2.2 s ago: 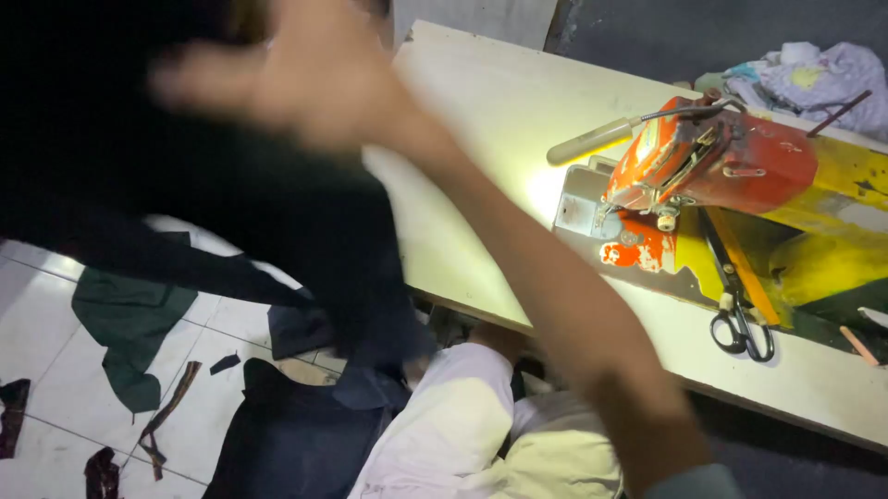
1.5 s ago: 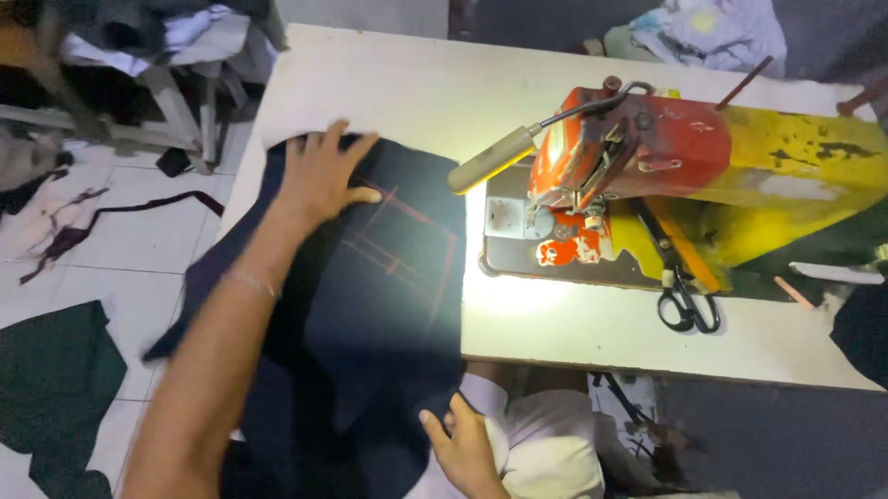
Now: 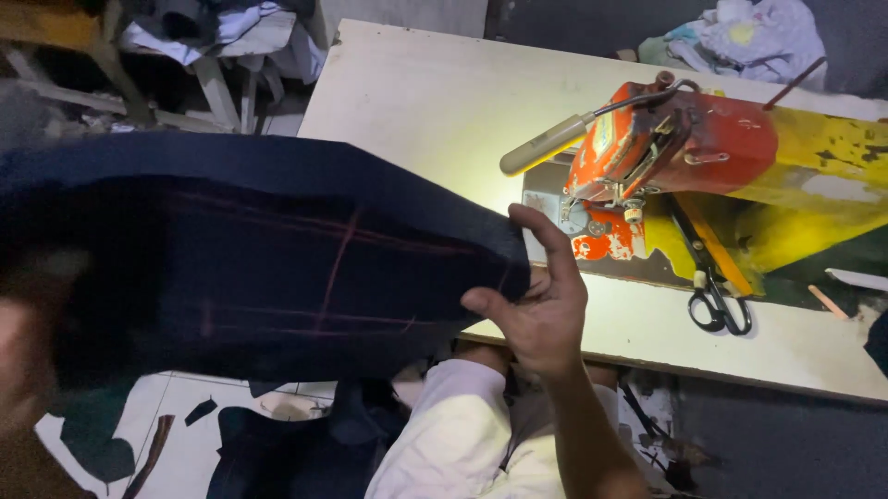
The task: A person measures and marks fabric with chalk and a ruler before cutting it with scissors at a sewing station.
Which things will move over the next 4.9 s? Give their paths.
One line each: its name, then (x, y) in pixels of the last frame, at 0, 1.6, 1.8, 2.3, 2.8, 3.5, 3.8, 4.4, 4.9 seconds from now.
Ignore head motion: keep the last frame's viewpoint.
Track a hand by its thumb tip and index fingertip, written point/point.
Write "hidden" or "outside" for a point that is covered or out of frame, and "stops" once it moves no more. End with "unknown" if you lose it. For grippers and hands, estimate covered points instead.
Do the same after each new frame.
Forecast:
navy fabric panel with chalk lines: (277, 256) (346, 282) (342, 277) (325, 290) (227, 302) (380, 244) (380, 246) (376, 232) (387, 226)
pink tailor's chalk: (828, 302) (828, 302) (828, 302) (828, 302) (828, 302) (828, 302) (828, 302) (828, 302) (736, 293)
left hand: (102, 254)/(81, 215) (189, 246)/(181, 245) (190, 252)/(172, 263) (176, 273)/(167, 301) unknown
right hand: (462, 298)/(516, 215) (511, 290)/(526, 293) (504, 291)/(512, 291) (488, 295)/(488, 295) (248, 333)/(264, 318) (483, 354)/(481, 362) (484, 354)/(485, 361) (485, 349)/(487, 359) (821, 302)/(830, 288)

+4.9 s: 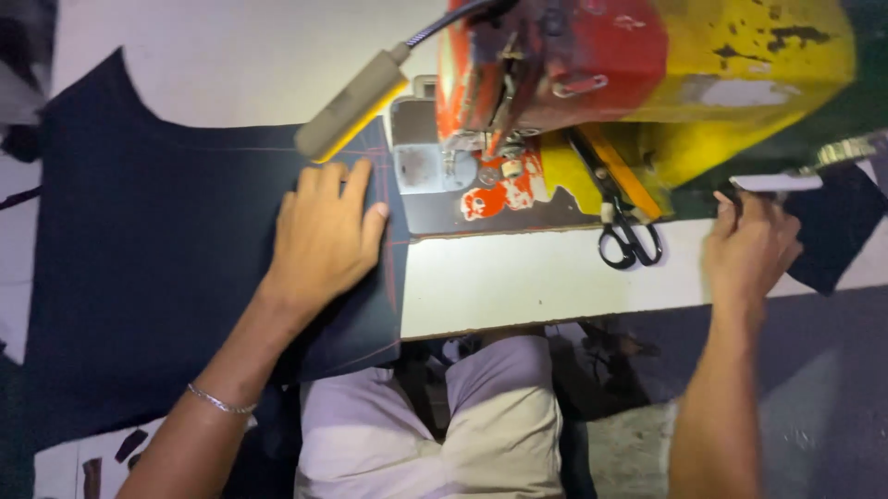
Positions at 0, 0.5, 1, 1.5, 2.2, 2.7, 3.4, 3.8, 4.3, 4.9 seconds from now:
navy fabric panel with chalk lines: (201, 249) (207, 273) (208, 253) (211, 249) (219, 243) (221, 248) (219, 244) (218, 249) (221, 236) (191, 254)
pink tailor's chalk: (644, 224) (542, 241) (421, 262) (426, 257) (422, 256) (455, 232) (405, 250) (402, 245) (553, 241) (702, 237)
left hand: (386, 212)/(365, 180) (414, 290)/(388, 265) (405, 274)/(396, 263) (409, 279)/(406, 251) (417, 282)/(395, 238) (421, 283)/(400, 239) (383, 261)/(391, 235) (387, 261)/(396, 237) (377, 274)/(387, 244) (368, 293)/(312, 236)
right hand: (731, 211)/(739, 195) (619, 244)/(620, 243) (416, 263)/(423, 259) (415, 257)/(424, 259) (411, 255)/(420, 258) (459, 229)/(453, 230) (408, 252)/(408, 247) (403, 246)/(404, 242) (527, 223)/(526, 225) (698, 233)/(705, 225)

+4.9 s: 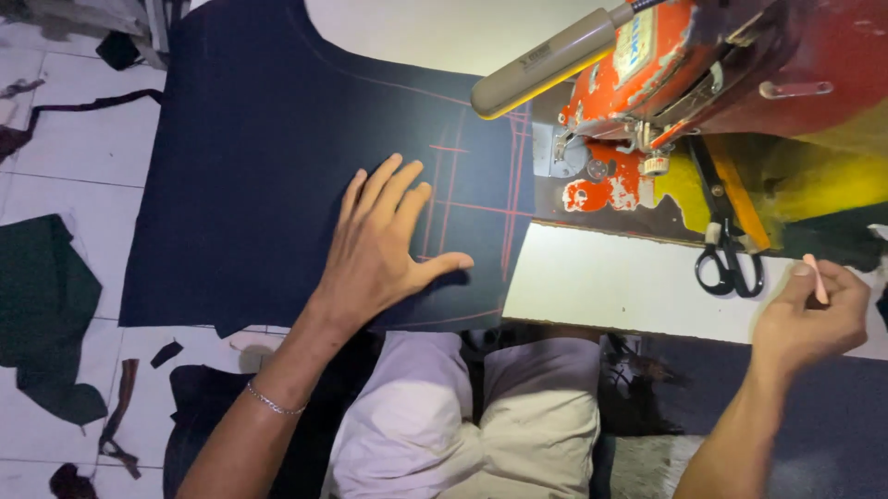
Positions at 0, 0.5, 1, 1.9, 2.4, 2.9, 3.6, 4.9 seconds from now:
navy fabric panel with chalk lines: (312, 187) (310, 164) (317, 185) (317, 187) (316, 181) (316, 182) (321, 184) (314, 198)
pink tailor's chalk: (816, 279) (803, 275) hidden hidden hidden hidden hidden (815, 260)
left hand: (468, 262)/(424, 194) (422, 242)/(404, 177) (470, 307)/(430, 199) (460, 274)/(443, 213) (467, 274)/(439, 209) (468, 273)/(444, 207) (462, 277)/(456, 200) (452, 269)/(442, 278)
right hand: (811, 273)/(822, 267) (794, 267)/(805, 263) (792, 279)/(796, 272) (510, 223)/(512, 240) (484, 217)/(489, 233) (473, 220)/(481, 233) (476, 227)/(484, 241) (818, 263)/(827, 248)

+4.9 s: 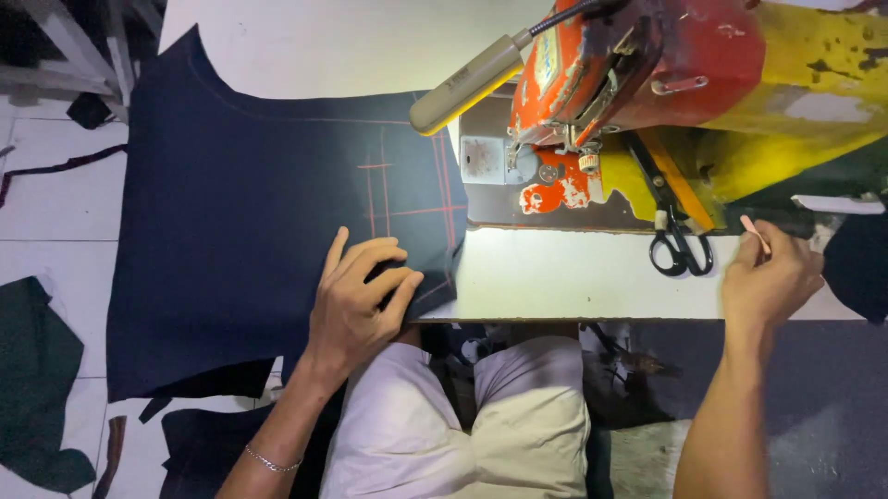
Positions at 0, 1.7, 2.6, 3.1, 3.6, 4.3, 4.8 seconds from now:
navy fabric panel with chalk lines: (277, 222) (279, 213) (445, 286) (353, 312) (396, 311) (370, 297) (428, 309)
left hand: (415, 275)/(407, 284) (322, 384)/(323, 321) (343, 261)/(337, 226) (299, 219)/(301, 203) (325, 176)/(282, 116) (355, 268)/(333, 219) (430, 270)/(412, 262)
right hand: (756, 236)/(761, 221) (417, 277)/(436, 240) unknown

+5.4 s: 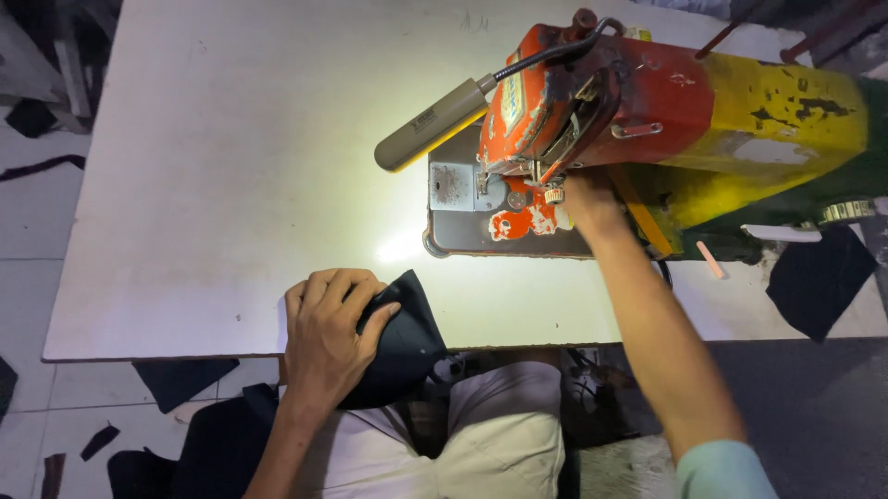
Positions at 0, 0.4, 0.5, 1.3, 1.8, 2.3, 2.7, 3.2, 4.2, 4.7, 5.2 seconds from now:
navy fabric panel with chalk lines: (395, 342) (400, 345) (398, 356) (521, 466) outside (435, 312) (416, 324) (419, 327) (418, 353) (400, 335) (380, 309)
left hand: (398, 303)/(384, 299) (392, 310)/(383, 302) (402, 321)/(397, 315) (436, 482)/(397, 460) outside/(449, 479) (376, 287)/(363, 263) (387, 288)/(375, 284) (399, 296)/(386, 297) (451, 303)/(453, 293) (433, 275)/(437, 260) (406, 203)/(404, 208)
right hand: (547, 182)/(545, 179) (645, 290)/(642, 265) (653, 376)/(678, 358) (569, 448)/(596, 399) (767, 435)/(740, 465) (507, 274)/(506, 253) (480, 251)/(474, 247) (494, 261)/(487, 262) (461, 284)/(454, 289) (436, 304)/(442, 291) (441, 382)/(457, 370)

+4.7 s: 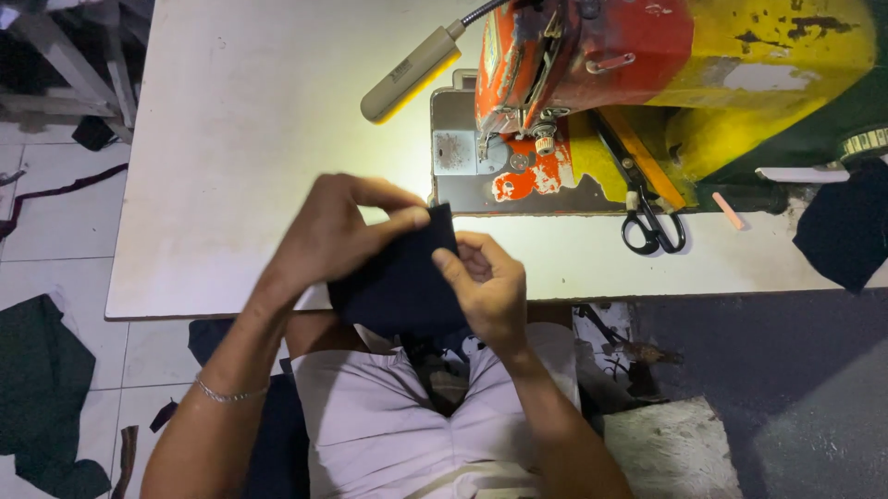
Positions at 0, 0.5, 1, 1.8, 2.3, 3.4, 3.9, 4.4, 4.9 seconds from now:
navy fabric panel with chalk lines: (400, 281) (387, 266) (382, 272) (375, 292) (372, 294) (384, 248) (399, 262) (429, 253) (421, 244)
left hand: (424, 219)/(428, 207) (405, 164)/(405, 170) (374, 179)/(373, 173) (347, 202)/(343, 184) (345, 184)/(342, 171) (444, 233)/(424, 174) (467, 254)/(460, 197) (437, 243)/(433, 193) (473, 266)/(476, 213)
right hand: (436, 255)/(442, 244) (448, 335)/(463, 324) (452, 336)/(463, 329) (454, 348)/(465, 337) (461, 350)/(470, 331) (421, 342)/(433, 340) (445, 364)/(458, 351) (466, 253)/(488, 204) (465, 255)/(485, 198)

